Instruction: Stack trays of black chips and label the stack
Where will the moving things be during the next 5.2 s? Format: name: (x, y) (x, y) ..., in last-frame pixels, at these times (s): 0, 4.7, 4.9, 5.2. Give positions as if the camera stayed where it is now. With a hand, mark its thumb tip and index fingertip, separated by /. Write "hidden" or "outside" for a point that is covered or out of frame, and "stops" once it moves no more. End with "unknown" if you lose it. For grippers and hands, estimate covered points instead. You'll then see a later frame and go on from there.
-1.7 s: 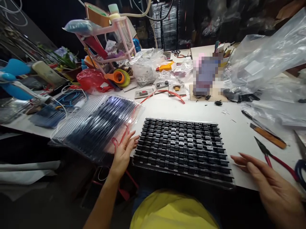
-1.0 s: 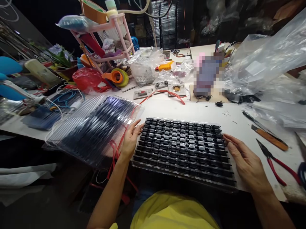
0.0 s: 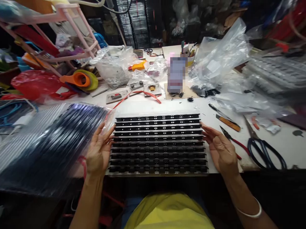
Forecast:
clear ribbed plastic tray: hidden hidden outside (145, 121)
right hand: (214, 137)/(206, 127) outside (129, 203)/(131, 188) (197, 139)/(193, 124)

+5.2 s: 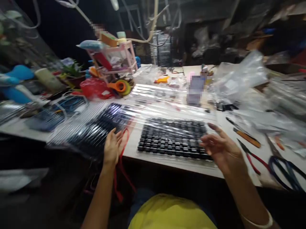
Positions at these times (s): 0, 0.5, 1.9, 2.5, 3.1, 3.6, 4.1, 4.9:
clear ribbed plastic tray: (170, 118) (175, 138) (177, 136) stops
left hand: (114, 132)/(116, 129) (142, 133)/(143, 128) (152, 126)/(151, 121) (147, 133)/(147, 125) (141, 122)/(140, 120) (144, 117)/(146, 118) (142, 129)/(142, 123) (158, 132)/(156, 123)
right hand: (212, 134)/(209, 125) (221, 148)/(221, 140) (193, 127)/(192, 121) (192, 131)/(190, 123) (195, 132)/(192, 125) (196, 132)/(193, 124) (196, 132)/(192, 126) (177, 142)/(175, 129)

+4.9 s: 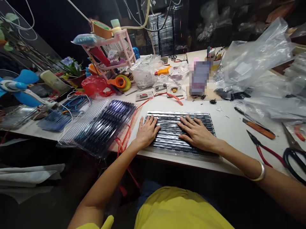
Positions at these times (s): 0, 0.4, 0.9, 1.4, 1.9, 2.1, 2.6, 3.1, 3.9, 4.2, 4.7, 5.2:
rows of black chips: (176, 132) (176, 132) (176, 132) (176, 132) (176, 132) (176, 132) (176, 132) (176, 132) (180, 141) (184, 157) (184, 145) (177, 140)
clear ribbed plastic tray: hidden hidden hidden hidden hidden hidden hidden hidden (179, 141) (182, 157) (182, 150) (177, 139)
clear ribbed plastic tray: (176, 132) (176, 132) (176, 132) (176, 132) (176, 132) (176, 132) (176, 132) (176, 132) (181, 142) (184, 157) (184, 142) (177, 142)
left hand: (160, 126)/(157, 118) (166, 130)/(168, 121) (173, 130)/(165, 123) (162, 130)/(165, 122) (175, 129)/(165, 122) (171, 130)/(166, 127) (172, 133)/(169, 118) (173, 136)/(174, 124) (147, 142)/(146, 131) (133, 157)/(141, 145) (130, 139)/(136, 131) (147, 125)/(143, 119)
right hand: (179, 136)/(177, 123) (178, 135)/(177, 121) (178, 136)/(177, 123) (179, 133)/(178, 119) (197, 130)/(197, 120) (197, 130)/(196, 120) (195, 134)/(192, 123) (195, 135)/(190, 126) (218, 159)/(209, 143) (248, 183)/(227, 163) (243, 149)/(229, 137) (211, 132)/(217, 130)

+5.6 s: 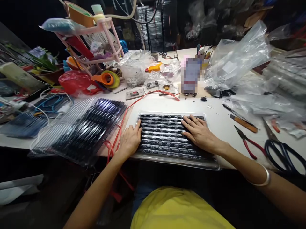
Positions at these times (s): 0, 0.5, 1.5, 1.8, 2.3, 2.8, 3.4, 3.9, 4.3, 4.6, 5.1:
clear ribbed plastic tray: (172, 135) (172, 135) (173, 136) (177, 132) (217, 88) (226, 99) (210, 80) (200, 99) (173, 134) (173, 138) (174, 139)
left hand: (141, 128)/(139, 119) (150, 132)/(146, 120) (138, 142)/(137, 129) (120, 133)/(124, 124) (124, 134)/(126, 128) (137, 110)/(146, 109) (146, 108)/(146, 105) (140, 121)/(140, 115) (126, 139)/(131, 142) (128, 146)/(128, 138) (127, 144)/(133, 139)
right hand: (183, 132)/(181, 121) (168, 124)/(166, 125) (210, 130)/(209, 122) (213, 127)/(218, 111) (256, 123)/(258, 109) (273, 130)/(278, 114) (266, 126)/(254, 110) (245, 134)/(238, 123) (213, 147)/(211, 137) (214, 151)/(214, 137) (222, 142)/(218, 135)

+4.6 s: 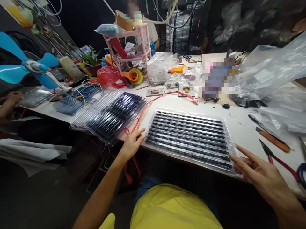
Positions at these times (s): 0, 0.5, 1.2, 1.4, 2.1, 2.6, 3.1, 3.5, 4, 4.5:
rows of black chips: (187, 136) (187, 136) (187, 136) (187, 136) (187, 136) (187, 136) (184, 132) (189, 146) (193, 159) (188, 126)
clear ribbed plastic tray: (188, 136) (190, 137) (191, 136) (191, 136) (189, 132) (189, 132) (190, 131) (193, 145) (198, 158) (191, 128)
clear ribbed plastic tray: hidden hidden hidden hidden hidden hidden hidden (188, 148) (192, 161) (187, 126)
left hand: (146, 136)/(146, 129) (146, 133)/(151, 131) (151, 127)/(153, 121) (151, 125)/(154, 120) (164, 124)/(161, 114) (172, 131)/(168, 117) (166, 130)/(166, 120) (151, 144)/(159, 134) (147, 147)/(155, 140) (152, 105)/(153, 109)
right hand: (232, 157)/(233, 145) (242, 151)/(237, 145) (235, 141)/(234, 135) (233, 140)/(232, 134) (217, 137)/(221, 122) (190, 136)/(192, 120) (204, 136)/(202, 126) (237, 158)/(226, 144) (258, 179)/(241, 160) (226, 116)/(225, 124)

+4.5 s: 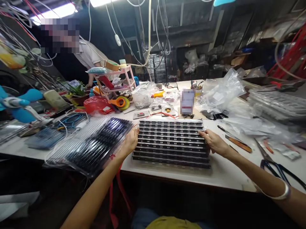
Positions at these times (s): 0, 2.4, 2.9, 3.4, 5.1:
rows of black chips: (172, 143) (170, 164) (223, 198) outside outside
clear ribbed plastic tray: (172, 144) (169, 167) (227, 203) outside outside
clear ribbed plastic tray: (172, 143) (174, 162) (211, 190) outside outside
left hand: (139, 128)/(140, 131) (147, 144)/(150, 140) unknown
right hand: (199, 130)/(201, 137) (205, 181)/(203, 167) outside outside outside

